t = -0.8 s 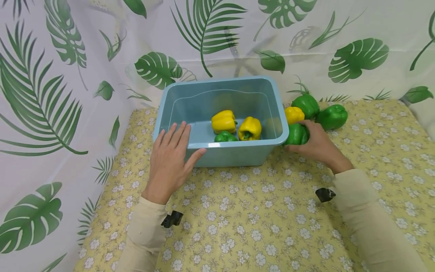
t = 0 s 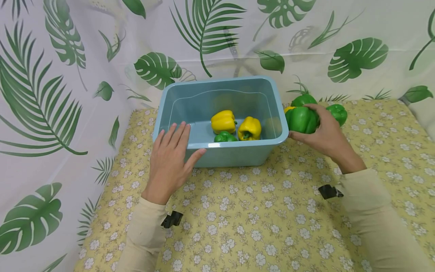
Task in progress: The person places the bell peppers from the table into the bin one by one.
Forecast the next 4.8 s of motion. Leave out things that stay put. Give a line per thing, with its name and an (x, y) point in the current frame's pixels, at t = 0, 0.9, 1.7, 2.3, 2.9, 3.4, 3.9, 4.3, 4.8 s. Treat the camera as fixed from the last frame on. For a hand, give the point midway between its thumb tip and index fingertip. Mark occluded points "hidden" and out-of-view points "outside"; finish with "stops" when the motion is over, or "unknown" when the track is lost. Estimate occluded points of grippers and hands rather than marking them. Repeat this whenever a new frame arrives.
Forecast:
green bell pepper: (302, 120) (307, 107) (299, 102) (288, 104) (283, 104) (281, 104) (248, 137) stops
right hand: (298, 119) (303, 106) (296, 102) (287, 105) (281, 105) (280, 105) (282, 103) (286, 102) (296, 99)

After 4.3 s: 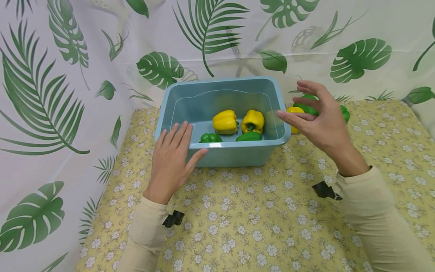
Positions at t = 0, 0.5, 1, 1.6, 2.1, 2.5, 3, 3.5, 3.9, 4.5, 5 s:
right hand: (289, 102) (298, 99) (306, 96) (304, 101) (300, 106) (298, 108) (294, 114) (292, 115) (291, 116) (291, 118) (290, 120)

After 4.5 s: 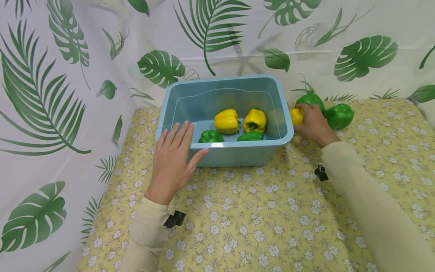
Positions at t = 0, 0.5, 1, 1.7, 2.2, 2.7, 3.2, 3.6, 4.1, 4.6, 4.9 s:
yellow bell pepper: (296, 116) (297, 118) (296, 118) (297, 120) (298, 121) (299, 123) (299, 124) (299, 125) (300, 127) (302, 124) (304, 120)
right hand: (293, 117) (292, 119) (292, 120) (294, 121) (294, 122) (295, 123) (295, 125) (294, 126) (295, 127) (297, 124) (300, 120)

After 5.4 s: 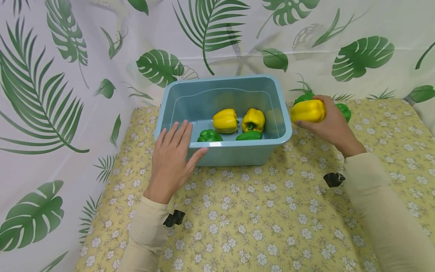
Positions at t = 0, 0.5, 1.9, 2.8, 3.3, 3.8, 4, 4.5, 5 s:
yellow bell pepper: (308, 112) (313, 103) (306, 88) (283, 88) (271, 89) (261, 91) (256, 92) (249, 94) (247, 95)
right hand: (305, 111) (309, 102) (303, 89) (282, 90) (269, 91) (261, 92) (256, 92) (249, 96) (247, 97)

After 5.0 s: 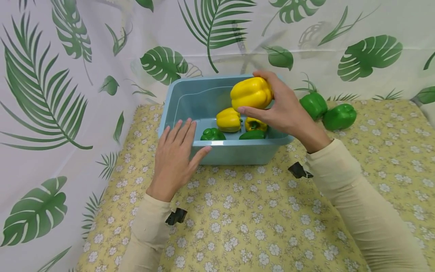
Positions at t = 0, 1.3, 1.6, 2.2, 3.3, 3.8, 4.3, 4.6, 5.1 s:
yellow bell pepper: (251, 94) (229, 137) stops
right hand: (252, 95) (260, 89) (268, 86) (295, 80) (330, 87) (337, 97) (339, 107) (339, 107) (337, 111)

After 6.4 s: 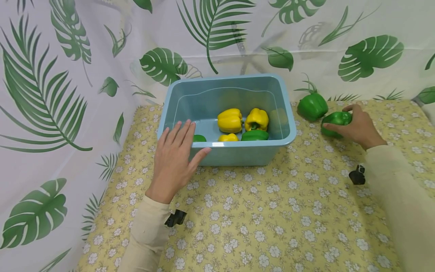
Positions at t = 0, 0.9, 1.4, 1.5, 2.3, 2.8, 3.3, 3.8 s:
green bell pepper: (336, 123) (329, 127) (327, 129) (327, 129) (326, 131) (328, 125) (327, 115) (327, 103)
right hand: (331, 118) (321, 126) (320, 128) (319, 129) (318, 131) (319, 127) (317, 116) (315, 105)

